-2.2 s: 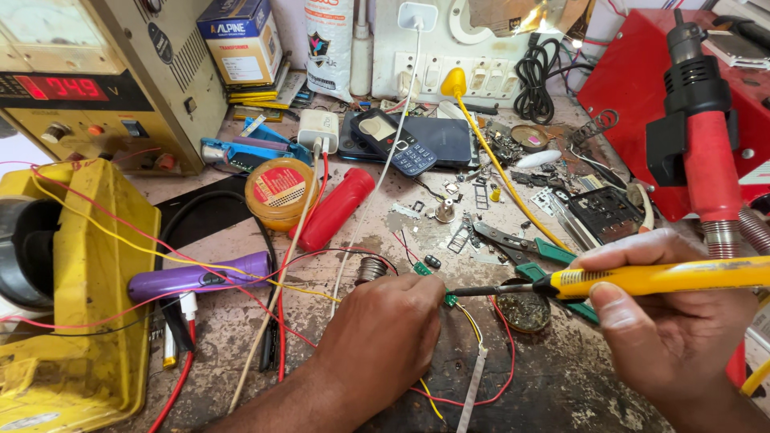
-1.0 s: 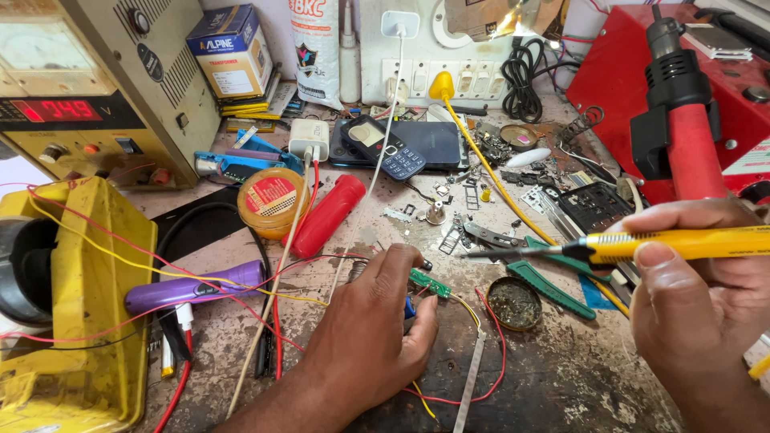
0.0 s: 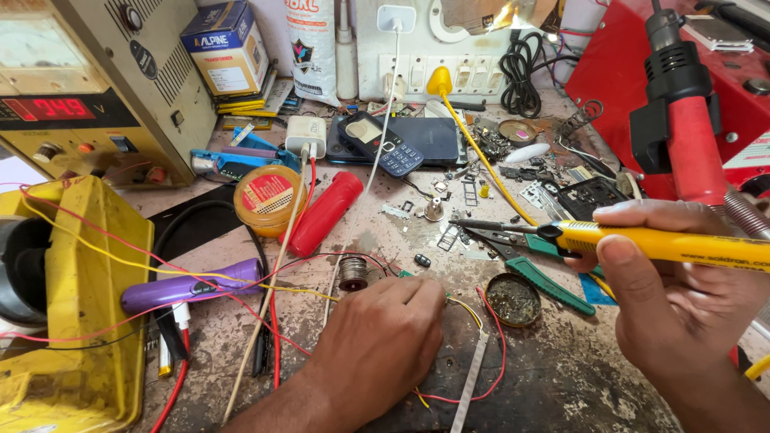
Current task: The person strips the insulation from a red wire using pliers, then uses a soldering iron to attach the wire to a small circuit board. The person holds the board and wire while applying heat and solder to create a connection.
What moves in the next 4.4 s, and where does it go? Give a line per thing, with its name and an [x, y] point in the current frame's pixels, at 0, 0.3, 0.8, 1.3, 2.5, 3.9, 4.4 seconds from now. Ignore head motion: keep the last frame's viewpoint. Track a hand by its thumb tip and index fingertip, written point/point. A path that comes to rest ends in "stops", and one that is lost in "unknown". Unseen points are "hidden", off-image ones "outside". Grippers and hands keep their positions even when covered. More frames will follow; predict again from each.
yellow soldering iron: [626, 242] [637, 253] [620, 266] [612, 267] [612, 266] [609, 272] [634, 266]
right hand: [612, 241]/[627, 217] [644, 239]/[635, 243] [614, 257]/[608, 248] [596, 260]/[594, 250] [587, 255]/[587, 251] [593, 262]/[592, 259] [630, 251]/[623, 256]

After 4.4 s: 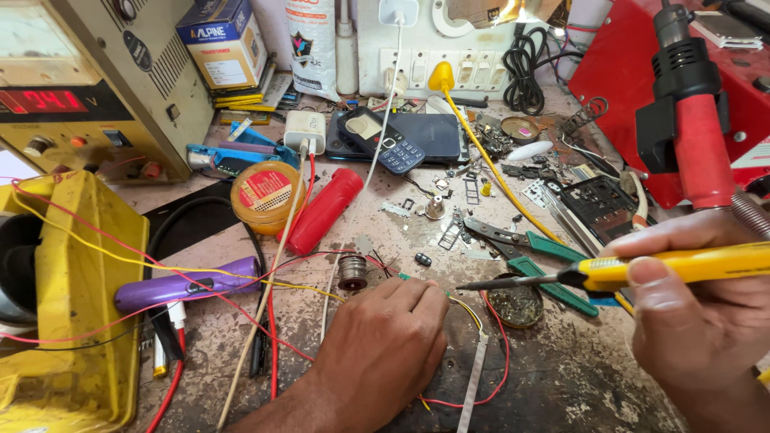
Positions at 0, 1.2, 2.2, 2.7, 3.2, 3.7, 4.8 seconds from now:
yellow soldering iron: [644, 269] [701, 263] [637, 274] [618, 277] [616, 283] [618, 287] [617, 291]
small green circuit board: [413, 280] hidden [444, 302] hidden hidden hidden hidden
right hand: [640, 254]/[631, 259] [694, 252]/[677, 250] [637, 266]/[627, 256] [610, 271]/[599, 259] [608, 279]/[599, 265] [616, 282]/[605, 270] [606, 287]/[603, 270]

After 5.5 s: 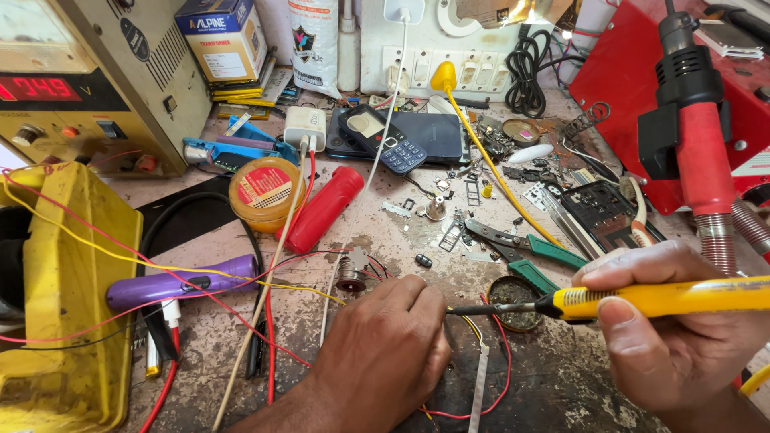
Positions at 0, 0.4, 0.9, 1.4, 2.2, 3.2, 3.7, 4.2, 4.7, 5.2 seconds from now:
yellow soldering iron: [623, 301] [633, 297] [641, 292] [647, 284] [649, 251] [597, 238] [614, 238] [622, 271] [619, 273] [626, 271]
left hand: [438, 331]/[425, 322] [438, 333]/[426, 322] [438, 333]/[427, 320] [439, 333]/[425, 321] [437, 337]/[427, 322] [443, 349]/[427, 327] [440, 342]/[427, 324] [439, 333]/[433, 309] stops
right hand: [613, 299]/[609, 283] [634, 293]/[625, 279] [642, 287]/[629, 279] [636, 269]/[631, 259] [641, 239]/[633, 230] [601, 234]/[577, 229] [626, 233]/[602, 232] [627, 273]/[606, 262] [615, 271]/[600, 262] [625, 272]/[606, 262]

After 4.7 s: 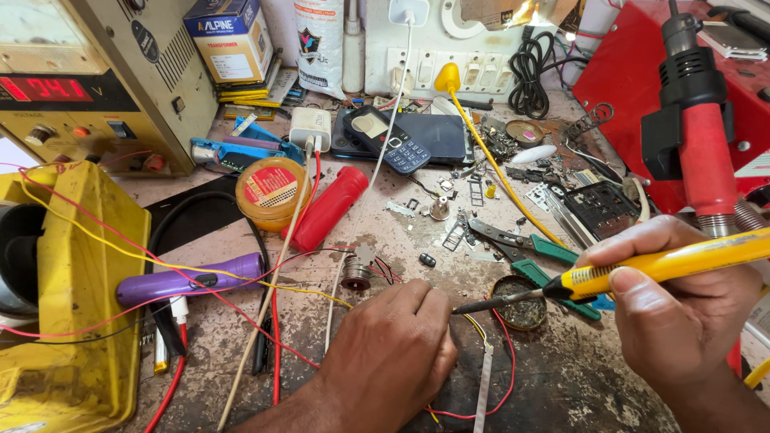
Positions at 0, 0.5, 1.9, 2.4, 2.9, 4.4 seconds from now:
yellow soldering iron: [626, 273] [633, 271] outside [640, 113] [674, 123] [674, 123]
small green circuit board: hidden hidden hidden hidden [450, 315] [468, 290]
left hand: [444, 332]/[431, 323] [444, 333]/[432, 321] [438, 341]/[428, 324] [444, 343]/[432, 327] [445, 349]/[439, 276] [452, 308]/[436, 275]
right hand: [622, 271]/[606, 262] [631, 272]/[612, 262] [746, 72]/[757, 70] [587, 156]/[642, 119] [471, 298]/[462, 271] [632, 261]/[615, 239]

